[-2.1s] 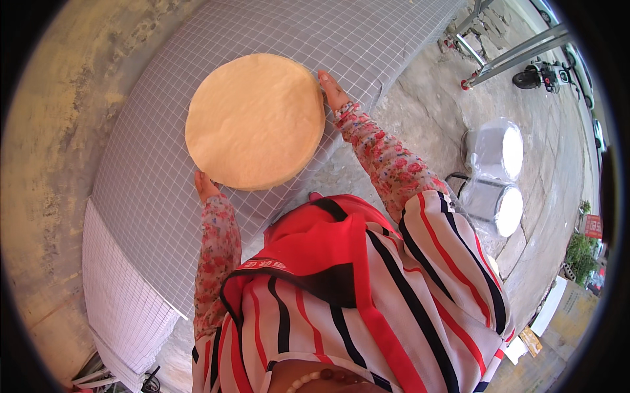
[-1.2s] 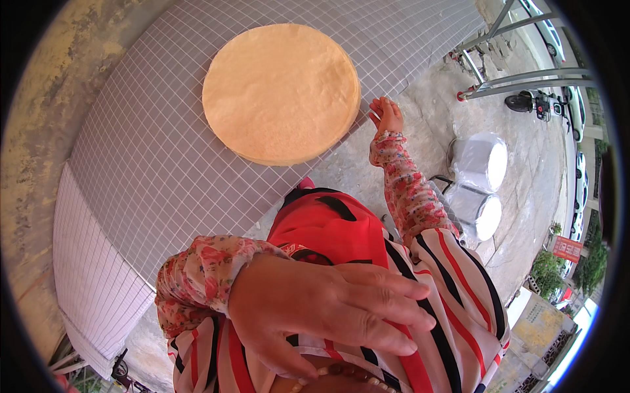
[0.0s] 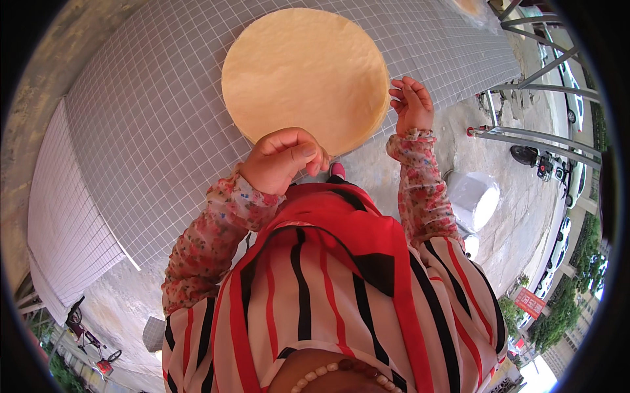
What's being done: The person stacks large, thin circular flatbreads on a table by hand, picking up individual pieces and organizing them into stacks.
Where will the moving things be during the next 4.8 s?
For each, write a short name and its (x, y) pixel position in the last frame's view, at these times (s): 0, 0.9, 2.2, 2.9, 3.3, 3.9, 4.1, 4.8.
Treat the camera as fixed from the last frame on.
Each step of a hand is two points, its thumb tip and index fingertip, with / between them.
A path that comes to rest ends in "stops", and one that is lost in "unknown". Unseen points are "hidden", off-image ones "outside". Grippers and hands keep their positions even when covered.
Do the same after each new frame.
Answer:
left hand: (310, 144)/(313, 161) (442, 161)/(443, 167) (412, 150)/(414, 154) (502, 310)/(511, 295) (495, 298)/(505, 283) (504, 319)/(515, 300) (498, 317)/(507, 310) (388, 197)/(402, 202)
right hand: (407, 86)/(405, 79) (525, 192)/(518, 156) (484, 153)/(476, 159) (471, 137)/(455, 143) (464, 143)/(449, 140) (459, 145)/(446, 142) (456, 145)/(444, 141) (442, 141)/(430, 138)

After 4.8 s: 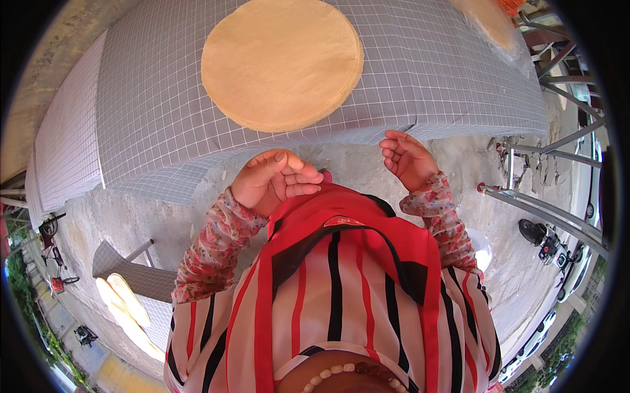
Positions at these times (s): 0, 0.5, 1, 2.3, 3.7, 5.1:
left hand: (279, 152)/(298, 165) (304, 217)/(293, 225) (303, 215)/(302, 219) (297, 132)/(298, 128) (299, 128)/(293, 119) (299, 128)/(295, 119)
right hand: (402, 138)/(390, 133) (362, 201)/(372, 203) (370, 190)/(376, 197) (327, 100)/(326, 99) (321, 118)/(307, 104) (310, 86)/(297, 75)

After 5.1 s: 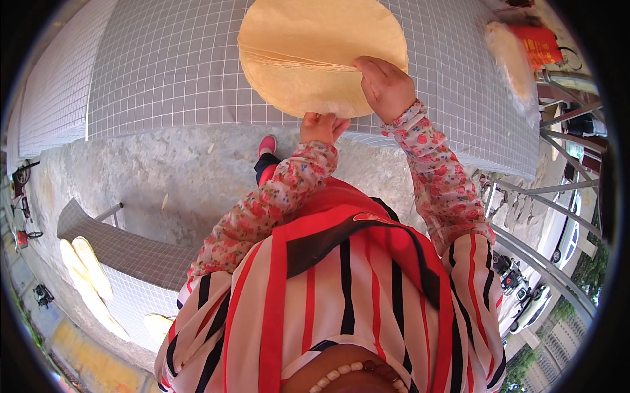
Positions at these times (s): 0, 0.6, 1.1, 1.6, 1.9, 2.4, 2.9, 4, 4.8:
stack of large round flatbreads: (322, 49) (322, 45) (325, 52) (332, 50) (340, 48) (335, 50) (327, 50) (333, 51) (330, 39)
left hand: (333, 113)/(331, 104) (324, 107)/(328, 103) (322, 105)/(327, 101) (323, 94)/(323, 90) (268, 57)/(279, 55) (259, 55)/(259, 47) (247, 43)/(246, 41) (265, 32)/(259, 22) (261, 31)/(270, 41)
right hand: (368, 77)/(361, 63) (382, 40)/(368, 27) (367, 111)/(357, 100) (367, 108)/(363, 93) (370, 105)/(366, 92) (349, 109)/(350, 95) (341, 107)/(340, 94) (391, 85)/(407, 86) (325, 63)/(336, 36)

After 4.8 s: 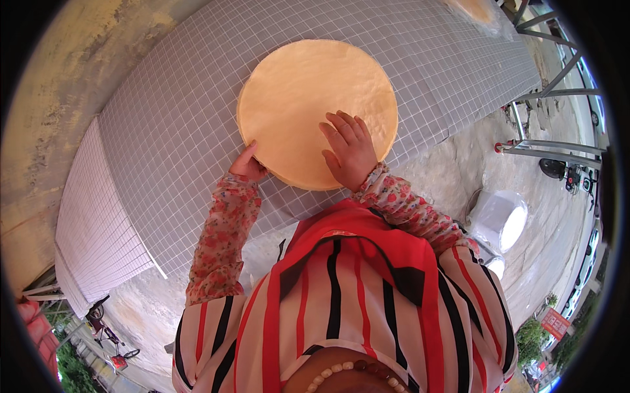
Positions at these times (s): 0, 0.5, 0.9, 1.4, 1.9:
stack of large round flatbreads: (317, 114) (312, 113) (308, 114) stops
left hand: (254, 140)/(266, 138) (238, 138)/(273, 132) (240, 131)/(277, 127) (265, 150)/(273, 141) (272, 146)/(275, 142)
right hand: (331, 153)/(325, 126) (286, 173)/(274, 142) (296, 157)/(280, 130) (290, 170)/(287, 138) (278, 167)/(277, 138)

